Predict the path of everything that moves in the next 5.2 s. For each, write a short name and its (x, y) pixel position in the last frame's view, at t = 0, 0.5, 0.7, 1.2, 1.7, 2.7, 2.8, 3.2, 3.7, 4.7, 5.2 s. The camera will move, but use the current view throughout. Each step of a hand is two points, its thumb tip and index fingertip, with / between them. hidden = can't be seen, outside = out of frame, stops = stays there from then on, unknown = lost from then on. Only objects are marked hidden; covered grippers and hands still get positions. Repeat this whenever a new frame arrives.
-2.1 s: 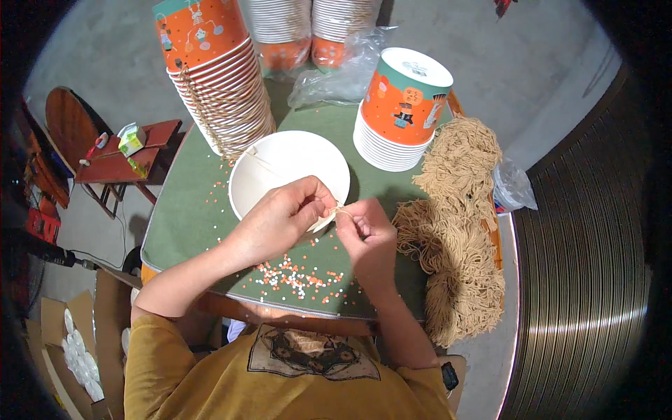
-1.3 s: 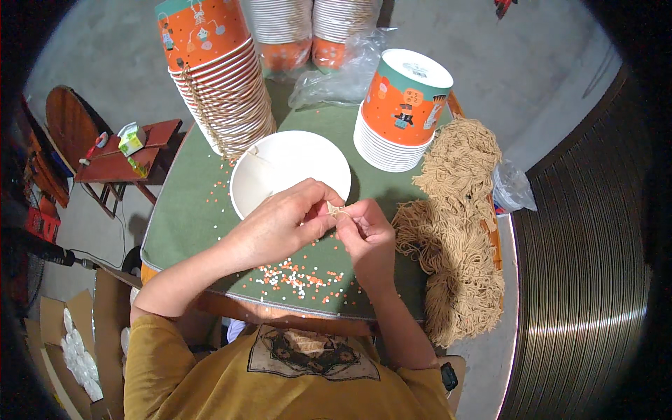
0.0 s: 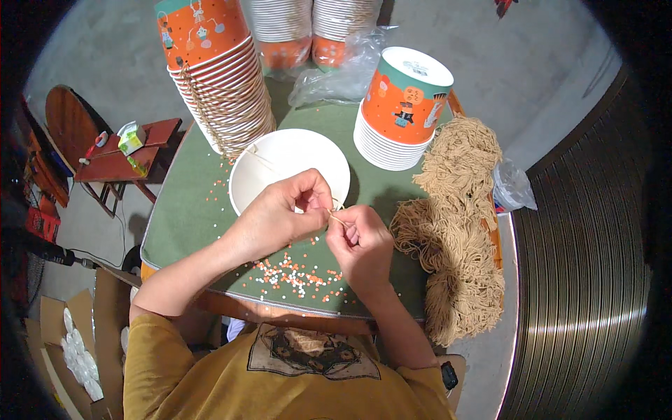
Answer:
orange and teal paper bucket: (289, 170) (289, 170) (289, 170) (289, 170) (289, 170) (289, 170) (289, 170) (289, 170) (289, 168) (291, 178) (303, 168)
piece of tan twine: (332, 213) (334, 211) (332, 212) (334, 211) (335, 213) (337, 213) (337, 214) (342, 216) (336, 220) (319, 233) (324, 230)
left hand: (323, 220)/(324, 212) (324, 218)/(329, 206) (324, 217)/(330, 205) (325, 216)/(333, 201) (336, 211)/(334, 196) (330, 217)/(333, 199) (330, 218)/(334, 200) (331, 218)/(337, 203) (322, 213)/(322, 205) (306, 248)/(311, 249) (295, 217)/(304, 222)
right hand: (331, 222)/(339, 222) (333, 215)/(338, 216) (335, 215)/(338, 215) (338, 213)/(341, 211) (342, 219)/(343, 217) (335, 220)/(343, 215) (335, 220)/(343, 217) (349, 217)/(350, 220) (342, 232)/(343, 234) (313, 260)/(320, 250) (307, 259)/(309, 254)

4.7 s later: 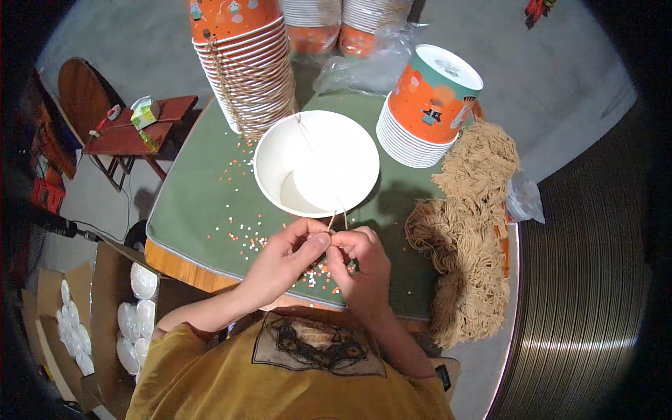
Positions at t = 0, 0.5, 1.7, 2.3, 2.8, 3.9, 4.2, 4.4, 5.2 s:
orange and teal paper bucket: (316, 165) (329, 156) outside outside outside (232, 1) stops
orange and teal paper bucket: (435, 94) (435, 94) (435, 94) (435, 94) (435, 94) (443, 80) (469, 54) (513, 61) (399, 153)
piece of tan twine: (334, 224) (339, 221) hidden (225, 13) (225, 13) hidden hidden hidden hidden
left hand: (324, 238)/(328, 239) (315, 205)/(323, 211) (222, 48)/outside outside outside (413, 140)/(384, 95) (395, 105)/(381, 79) (423, 79)/(423, 65) (357, 146)/(361, 137)
right hand: (328, 250)/(338, 241) (323, 249)/(326, 244) outside outside outside (467, 60)/(473, 56) (515, 67)/(518, 62) (558, 133)/(568, 129) (407, 221)/(411, 213)

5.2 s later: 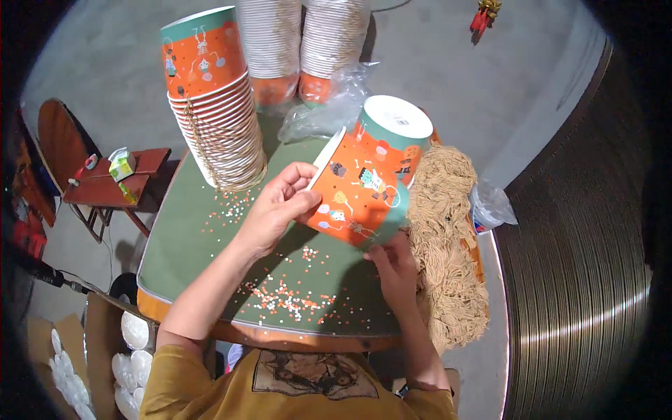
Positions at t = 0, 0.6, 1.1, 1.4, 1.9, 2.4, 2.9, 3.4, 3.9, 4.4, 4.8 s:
orange and teal paper bucket: (357, 191) (302, 204) (318, 206) stops
piece of tan twine: hidden hidden hidden hidden (380, 264) (345, 283) (335, 283) (350, 260) (352, 259) (348, 259) (340, 272)
left hand: (319, 192)/(322, 183) (300, 246)/(300, 235) (320, 260)/(327, 246) (325, 261)/(333, 247) (363, 284)/(376, 250) (319, 287)/(306, 289) (329, 286)/(315, 282) (325, 258)/(319, 248) (325, 259)/(322, 248) (330, 260)/(333, 241) (328, 270)/(338, 257)
right hand: (374, 250)/(377, 242) (314, 252)/(335, 249) (391, 261)/(397, 254) (433, 257)/(438, 253) (391, 268)/(395, 259) (362, 279)/(365, 259) (341, 283)/(341, 280) (352, 270)/(362, 271) (352, 267)/(362, 270) (348, 266)/(358, 266) (343, 275)/(349, 273)

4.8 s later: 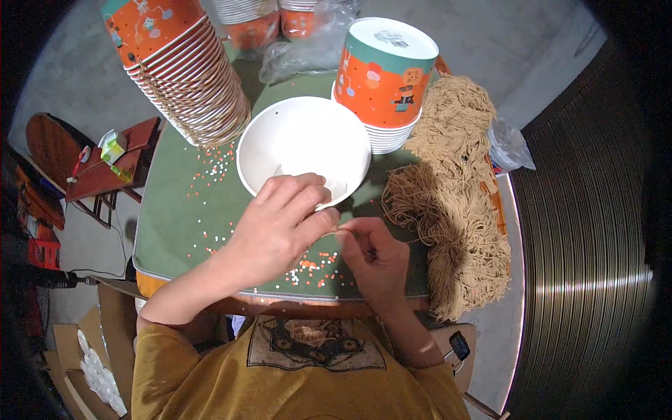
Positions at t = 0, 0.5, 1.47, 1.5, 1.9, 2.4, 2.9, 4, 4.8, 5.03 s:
orange and teal paper bucket: (303, 155) (303, 155) (303, 155) (303, 155) (305, 156) (297, 156) (295, 144) (290, 152) (296, 152) (299, 152)
piece of tan twine: (336, 231) (347, 226) (353, 217) (353, 217) (349, 210) (341, 203) (350, 186) (337, 174) (357, 180) (348, 188)
left hand: (320, 231)/(331, 214) (334, 254)/(343, 211) (319, 217)/(314, 200) (320, 217)/(316, 199) (324, 215)/(323, 196) (330, 195)/(332, 188) (337, 183)/(334, 178) (348, 185)/(350, 191) (351, 183)/(353, 189) (345, 185)/(350, 184)
right hand: (340, 235)/(347, 232) (347, 232)/(350, 230) (353, 227)/(364, 227) (351, 226)/(363, 227) (344, 218)/(358, 219) (336, 212)/(350, 210) (348, 194)/(353, 184) (352, 133)/(341, 130) (339, 204)/(351, 198) (341, 204)/(349, 194)

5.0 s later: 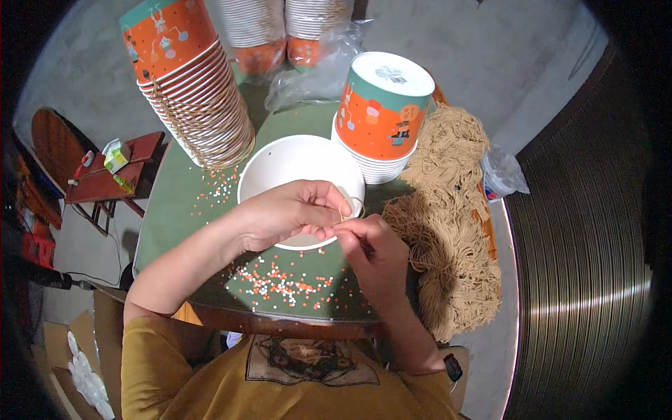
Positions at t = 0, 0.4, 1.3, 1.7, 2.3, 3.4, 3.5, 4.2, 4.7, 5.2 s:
piece of tan twine: (344, 218) (349, 216) (349, 223) (350, 222) (348, 232) (356, 227) (356, 228) (351, 237) stops
left hand: (342, 216)/(346, 214) (343, 223)/(348, 212) (340, 215)/(347, 197) (344, 232)/(345, 224) (334, 230)/(333, 223) (345, 234)/(351, 206) (344, 235)/(351, 205) (341, 234)/(354, 206) (343, 237)/(356, 215) (343, 234)/(355, 213)
right hand: (338, 233)/(345, 224) (367, 222)/(365, 201) (347, 228)/(353, 220) (350, 223)/(356, 221) (346, 236)/(356, 225) (359, 227)/(354, 230) (366, 225)/(358, 225) (368, 240)/(364, 240) (359, 238)/(361, 231) (357, 244)/(361, 240)

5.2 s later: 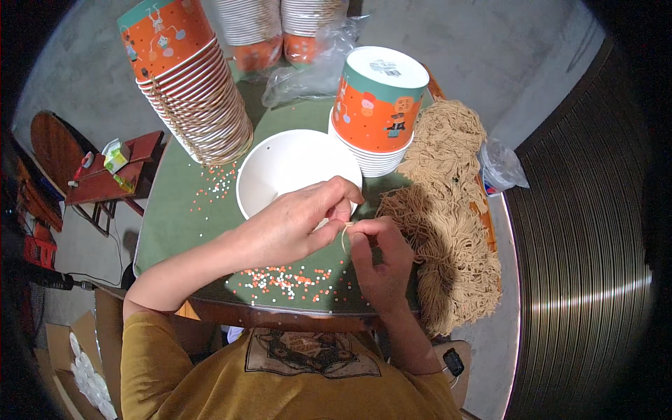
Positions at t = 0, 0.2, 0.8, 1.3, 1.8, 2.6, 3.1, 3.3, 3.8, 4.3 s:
orange and teal paper bucket: (299, 178) (299, 178) (299, 178) (299, 178) (299, 178) (299, 178) (285, 179) (285, 182) (288, 175) (288, 170)
piece of tan twine: (346, 228) (349, 229) (349, 229) (348, 229) (350, 228) (338, 243) (297, 260) (293, 266) (287, 266) (275, 263)
left hand: (340, 225)/(351, 204) (340, 225)/(352, 206) (339, 228)/(346, 212) (340, 229)/(352, 212) (342, 227)/(352, 210) (329, 231)/(324, 220) (271, 246)/(264, 234) (294, 252)/(302, 257) (286, 227)/(300, 236) (273, 220)/(294, 224)
right hand: (354, 235)/(358, 231) (358, 231)/(361, 226) (358, 234)/(361, 233) (352, 232)/(357, 228) (353, 232)/(360, 231) (342, 246)/(342, 252) (294, 294)/(288, 294) (289, 297)/(284, 296) (286, 308)/(284, 304) (280, 312)/(273, 303)

